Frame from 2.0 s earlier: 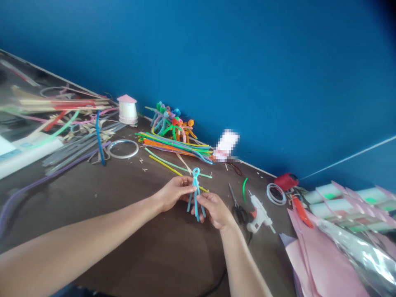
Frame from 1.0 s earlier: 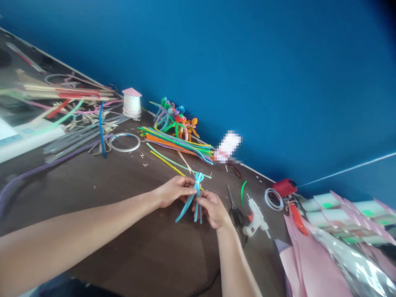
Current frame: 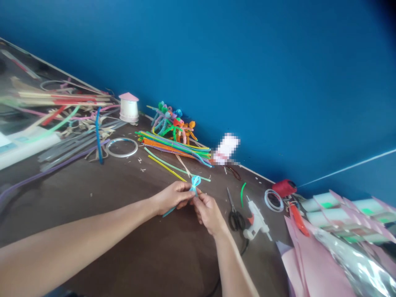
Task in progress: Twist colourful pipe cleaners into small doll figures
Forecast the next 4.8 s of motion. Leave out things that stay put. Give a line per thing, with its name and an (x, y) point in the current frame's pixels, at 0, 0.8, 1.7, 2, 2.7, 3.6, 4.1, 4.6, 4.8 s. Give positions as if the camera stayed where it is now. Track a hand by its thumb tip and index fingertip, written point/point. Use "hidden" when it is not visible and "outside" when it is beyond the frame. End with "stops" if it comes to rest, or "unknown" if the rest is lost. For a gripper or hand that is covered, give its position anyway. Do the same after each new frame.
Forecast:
light blue pipe cleaner doll: (194, 191) (196, 194) (193, 189) (188, 186) (193, 189) (185, 182) (192, 190) (188, 183) (188, 183)
left hand: (198, 193)/(201, 194) (197, 192)/(198, 193) (195, 191)/(193, 192) (193, 183)/(193, 186) (197, 189)/(197, 194) (189, 177)/(188, 179) (196, 188)/(194, 194) (193, 182)/(191, 184) (192, 182)/(192, 183)
right hand: (193, 195)/(193, 204) (197, 195)/(198, 200) (196, 191)/(196, 198) (193, 194)/(193, 204) (193, 197)/(189, 209) (207, 189)/(197, 198) (197, 196)/(189, 207) (197, 192)/(193, 202) (194, 192)/(191, 201)

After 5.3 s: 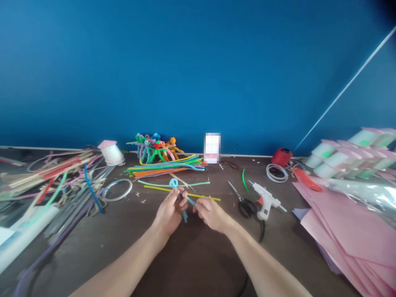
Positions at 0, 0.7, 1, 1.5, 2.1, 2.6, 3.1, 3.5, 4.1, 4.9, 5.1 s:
light blue pipe cleaner doll: (180, 196) (177, 193) (176, 193) (174, 192) (173, 191) (172, 191) (171, 191) (174, 191) (183, 190) (182, 196) (180, 195)
black-handled scissors: (242, 201) (242, 201) (240, 200) (217, 214) (221, 207) (237, 210) (235, 203) (227, 203) stops
left hand: (182, 189)/(185, 190) (188, 192)/(193, 193) (187, 192)/(192, 192) (184, 190)/(188, 191) (182, 188)/(186, 187) (180, 189)/(179, 193) (179, 189)/(178, 193) (180, 189)/(182, 195) (196, 203)/(196, 201) (196, 202)/(196, 204) (194, 200)/(196, 201)
right hand: (194, 205)/(195, 214) (239, 190)/(239, 192) (247, 207)/(249, 207) (221, 220)/(217, 226) (223, 212)/(217, 219) (244, 216)/(246, 216) (244, 209)/(243, 209) (186, 213)/(187, 210) (201, 206)/(199, 211) (202, 209)/(200, 205) (202, 205)/(199, 206)

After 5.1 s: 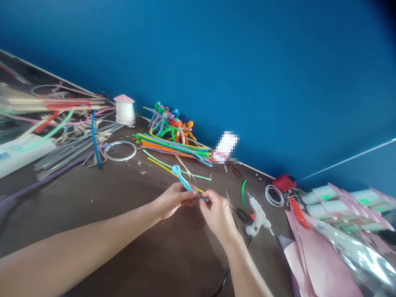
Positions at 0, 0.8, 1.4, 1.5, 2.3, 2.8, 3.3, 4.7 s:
light blue pipe cleaner doll: (184, 182) (186, 181) (187, 181) (188, 181) (193, 181) (192, 184) (194, 188) (192, 190)
left hand: (198, 193)/(198, 194) (198, 189)/(196, 191) (199, 193)/(198, 192) (200, 195)/(199, 194) (196, 187)/(194, 189) (195, 186)/(191, 190) (198, 189)/(196, 192) (195, 186)/(199, 189)
right hand: (202, 200)/(199, 200) (201, 199)/(200, 198) (200, 198)/(199, 200) (198, 199)/(198, 202) (204, 197)/(205, 200) (207, 196)/(206, 196) (203, 197)/(202, 198) (200, 200)/(198, 199)

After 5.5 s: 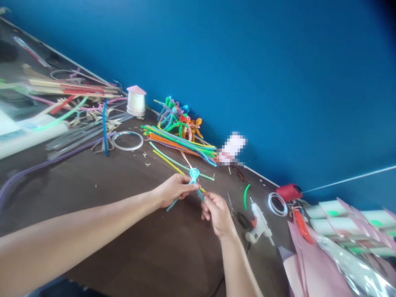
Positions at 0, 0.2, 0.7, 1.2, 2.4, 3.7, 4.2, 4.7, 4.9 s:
light blue pipe cleaner doll: (194, 184) (193, 183) (185, 174) (187, 175) (199, 203) (182, 221) stops
left hand: (201, 185)/(198, 189) (200, 183)/(195, 188) (190, 171)/(191, 172) (192, 173)/(193, 175) (199, 204)/(211, 197) (204, 201)/(201, 208) (204, 202)/(199, 210) stops
right hand: (203, 196)/(198, 199) (201, 197)/(195, 201) (208, 196)/(209, 185) (206, 197)/(205, 197) (218, 195)/(216, 195) (205, 198)/(202, 197) (204, 198)/(202, 196) (204, 201)/(199, 196) (203, 202)/(198, 196)

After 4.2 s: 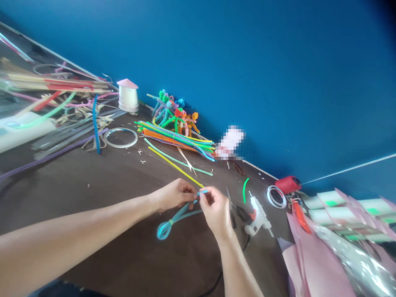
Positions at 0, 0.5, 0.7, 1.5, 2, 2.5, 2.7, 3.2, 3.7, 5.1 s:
light blue pipe cleaner doll: (178, 217) (180, 219) (180, 218) (176, 210) (177, 214) (189, 208) (188, 201) (192, 210) (186, 215) (189, 167)
left hand: (201, 197)/(197, 205) (200, 197)/(195, 205) (199, 197)/(194, 205) (200, 193)/(195, 199) (200, 196)/(192, 204) (199, 183)/(196, 187) (196, 178)/(194, 181) (200, 190)/(199, 188) (200, 191)/(194, 195) (198, 184)/(199, 183)
right hand: (202, 193)/(199, 192) (202, 197)/(196, 192) (201, 197)/(195, 191) (204, 193)/(198, 187) (200, 193)/(198, 199) (219, 183)/(214, 180) (213, 186)/(207, 181) (199, 193)/(200, 198) (199, 195)/(201, 198) (199, 191)/(197, 192)

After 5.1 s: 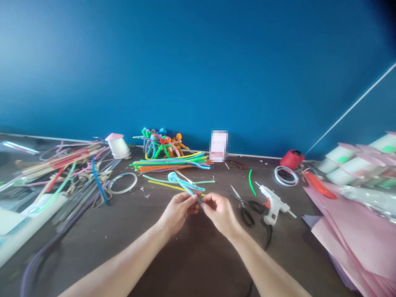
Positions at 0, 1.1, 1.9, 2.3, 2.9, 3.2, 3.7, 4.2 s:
light blue pipe cleaner doll: (185, 185) (196, 186) (183, 184) (188, 184) (188, 182) (190, 182) (189, 186) (197, 187)
left hand: (198, 196)/(201, 195) (202, 205)/(203, 203) (197, 196)/(194, 200) (201, 201)/(197, 204) (200, 198)/(198, 202) (201, 199)/(199, 203) (202, 201)/(198, 205) (203, 205)/(201, 195)
right hand: (202, 203)/(201, 205) (204, 211)/(202, 215) (204, 202)/(201, 201) (204, 205)/(202, 208) (203, 205)/(200, 206) (202, 206)/(201, 211) (202, 206)/(202, 215) (248, 184)/(250, 180)

